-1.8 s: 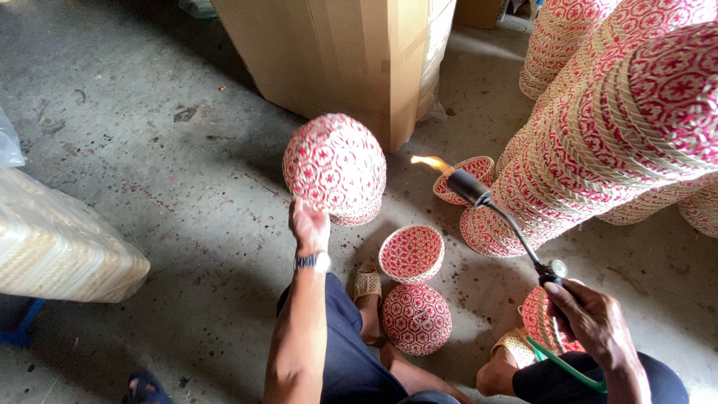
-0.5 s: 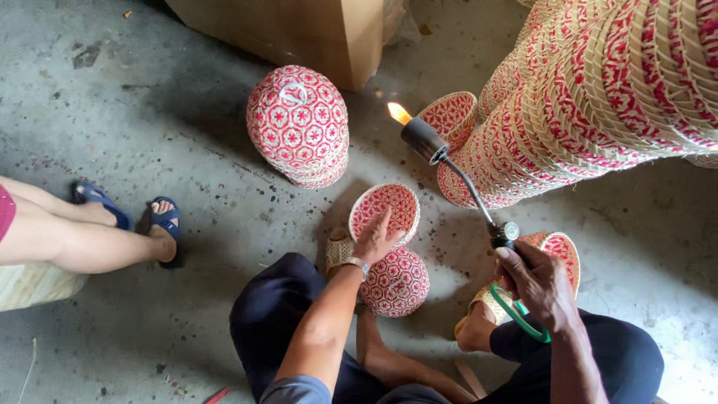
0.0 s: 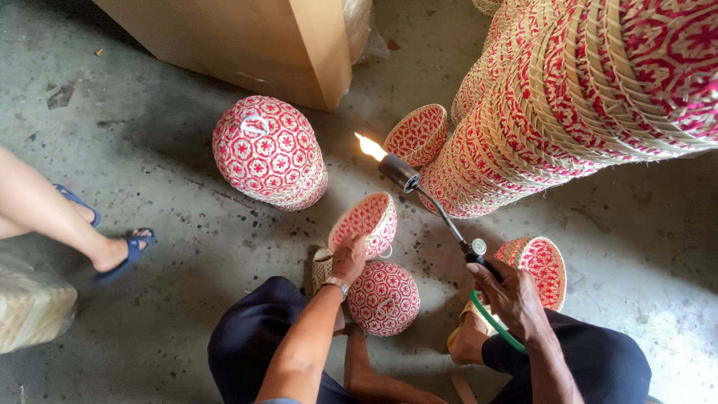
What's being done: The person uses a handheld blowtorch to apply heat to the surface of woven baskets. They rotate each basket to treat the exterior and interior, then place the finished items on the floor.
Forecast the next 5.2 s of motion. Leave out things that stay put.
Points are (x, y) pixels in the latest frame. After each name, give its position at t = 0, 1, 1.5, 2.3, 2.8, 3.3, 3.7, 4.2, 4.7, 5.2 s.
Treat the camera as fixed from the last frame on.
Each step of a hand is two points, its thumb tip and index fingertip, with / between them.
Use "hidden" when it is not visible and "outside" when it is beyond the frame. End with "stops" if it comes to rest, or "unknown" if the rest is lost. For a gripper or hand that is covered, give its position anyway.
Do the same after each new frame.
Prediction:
handheld gas blowtorch: (449, 222) (519, 345) (449, 340) (501, 363) (512, 366) (504, 371) (493, 365) (491, 347) (441, 370) (479, 347)
red and white woven basket: (365, 226) (343, 261) (359, 289) (331, 279) (307, 303) (293, 260) (290, 233) (280, 251) (291, 267) (285, 230)
left hand: (362, 245)/(363, 240) (339, 348)/(346, 337) (350, 371)/(358, 356) (289, 297)/(294, 274) (226, 316)/(244, 309) (204, 289)/(228, 266) (230, 284)/(250, 256) (215, 302)/(238, 269) (267, 300)/(269, 274) (225, 284)/(236, 260)
right hand: (472, 267)/(474, 278) outside/(564, 392) (503, 403)/(492, 363) outside outside outside outside outside outside outside

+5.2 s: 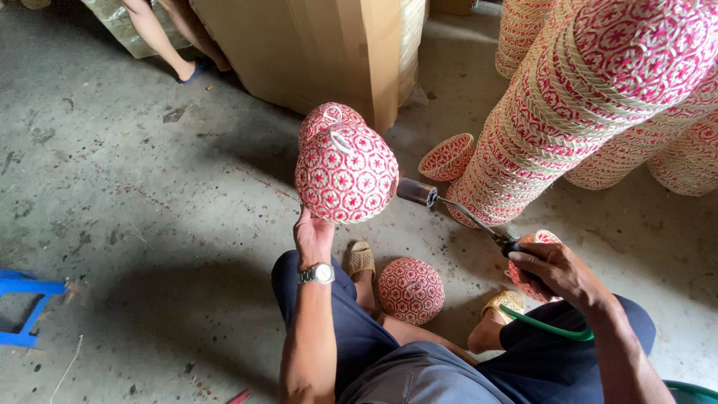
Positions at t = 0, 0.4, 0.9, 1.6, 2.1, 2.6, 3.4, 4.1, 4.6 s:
handheld gas blowtorch: (473, 219) (497, 201) (482, 199) (467, 160) (460, 169) (432, 221) (423, 233) (436, 215) (444, 236)
red and white woven basket: (347, 173) (359, 189) (340, 161) (401, 194) (431, 243) (413, 209) (374, 181) (358, 172) (337, 169)
left hand: (305, 200)/(313, 187) (304, 189)/(312, 183) (350, 213)/(363, 202) (421, 259)/(425, 244) (386, 228)/(369, 197) (372, 228)/(384, 225) (363, 223)/(361, 211) (355, 219)/(344, 204) (340, 215)/(325, 204)
right hand: (513, 256)/(514, 271) (538, 234)/(541, 251) (521, 237)/(522, 241) (461, 219)/(478, 220) (482, 218)/(488, 211) (465, 251)/(466, 240) (451, 261)/(454, 248) (459, 254)/(460, 242) (474, 274)/(479, 262)

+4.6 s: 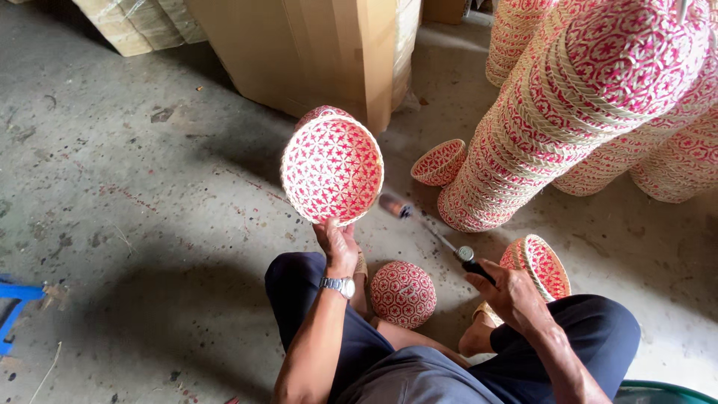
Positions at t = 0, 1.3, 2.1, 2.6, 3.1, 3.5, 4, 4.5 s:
handheld gas blowtorch: (440, 238) (464, 207) (453, 216) (456, 173) (473, 191) (468, 211) (437, 247) (474, 207)
red and white woven basket: (332, 171) (355, 189) (395, 211) (408, 238) (368, 209) (332, 191) (337, 180) (339, 182)
left hand: (335, 218)/(320, 206) (319, 207)/(320, 205) (352, 215)/(358, 216) (369, 225)/(337, 200) (338, 218)/(345, 214) (281, 211)/(291, 192) (305, 205)/(309, 190) (293, 202)/(300, 190)
right hand: (470, 276)/(474, 264) (491, 241)/(491, 244) (479, 248)/(475, 242) (461, 223)/(468, 226) (501, 234)/(506, 244) (503, 249)/(508, 263) (481, 276)/(483, 281) (503, 245)/(503, 245)

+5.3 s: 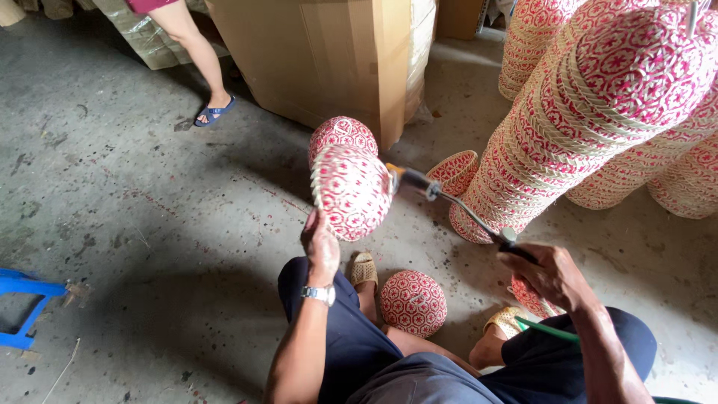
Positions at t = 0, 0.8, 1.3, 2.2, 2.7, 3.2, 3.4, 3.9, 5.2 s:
handheld gas blowtorch: (472, 215) (494, 196) (475, 191) (467, 205) (463, 207) (472, 202) (478, 207) (476, 223) (468, 199)
red and white woven basket: (351, 192) (344, 140) (335, 142) stops
left hand: (321, 211)/(326, 198) (308, 163)/(309, 151) (305, 155)/(304, 155) (348, 144)/(327, 126) (330, 123)/(326, 122) (306, 113)/(320, 107) (303, 120)/(324, 113) (267, 132)/(287, 111) (303, 150)/(309, 157)
right hand: (502, 258)/(505, 260) (512, 242)/(516, 254) (493, 234)/(495, 244) (483, 247)/(491, 256) (479, 246)/(484, 250) (486, 251)/(490, 253) (486, 261)/(492, 266) (487, 277)/(491, 283) (481, 243)/(487, 236)

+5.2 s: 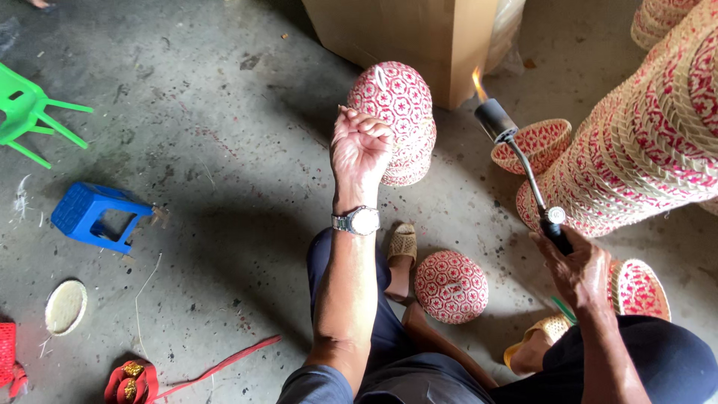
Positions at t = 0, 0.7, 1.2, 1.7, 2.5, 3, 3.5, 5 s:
handheld gas blowtorch: (532, 183) (529, 173) (521, 176) (523, 176) (514, 252) (529, 254) (537, 249) (535, 235)
red and white woven basket: (451, 287) (451, 287) (445, 270) (447, 267) (430, 171) (422, 156) (400, 143) (400, 176)
left hand: (343, 107)/(348, 115) (443, 275)/(431, 261) (449, 283)/(448, 275) (447, 246)/(438, 248) (404, 190)/(406, 193) (378, 185)/(390, 186) (362, 178)/(381, 176) (352, 153)/(354, 166)
right hand: (536, 237)/(547, 230) (537, 227)/(550, 224) (533, 227)/(546, 219) (534, 231)/(547, 226) (541, 306)/(546, 294) (555, 316)/(562, 302) (566, 318)/(565, 316) (584, 293)/(580, 294)

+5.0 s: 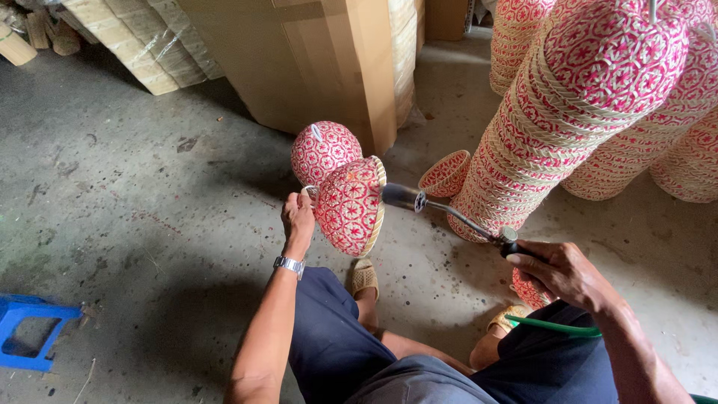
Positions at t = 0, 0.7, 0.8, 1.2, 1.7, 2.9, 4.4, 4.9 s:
handheld gas blowtorch: (466, 221) (459, 233) (458, 223) (466, 235) (478, 223) (486, 170) (460, 231) (464, 182)
red and white woven basket: (350, 206) (358, 209) (361, 209) (359, 207) (357, 208) (419, 241) (384, 218) (404, 227)
left hand: (303, 190)/(307, 202) (309, 201)/(320, 197) (313, 202)/(324, 198) (314, 205)/(324, 200) (316, 212)/(326, 202) (352, 237)/(369, 221) (361, 253)/(354, 234) (386, 272)/(388, 249)
right hand: (511, 255)/(511, 260) (494, 264)/(500, 277) (492, 259)/(497, 272) (500, 268)/(502, 261) (508, 260)/(512, 268) (476, 226)/(481, 229) (486, 270)/(490, 262) (457, 233)/(474, 240)

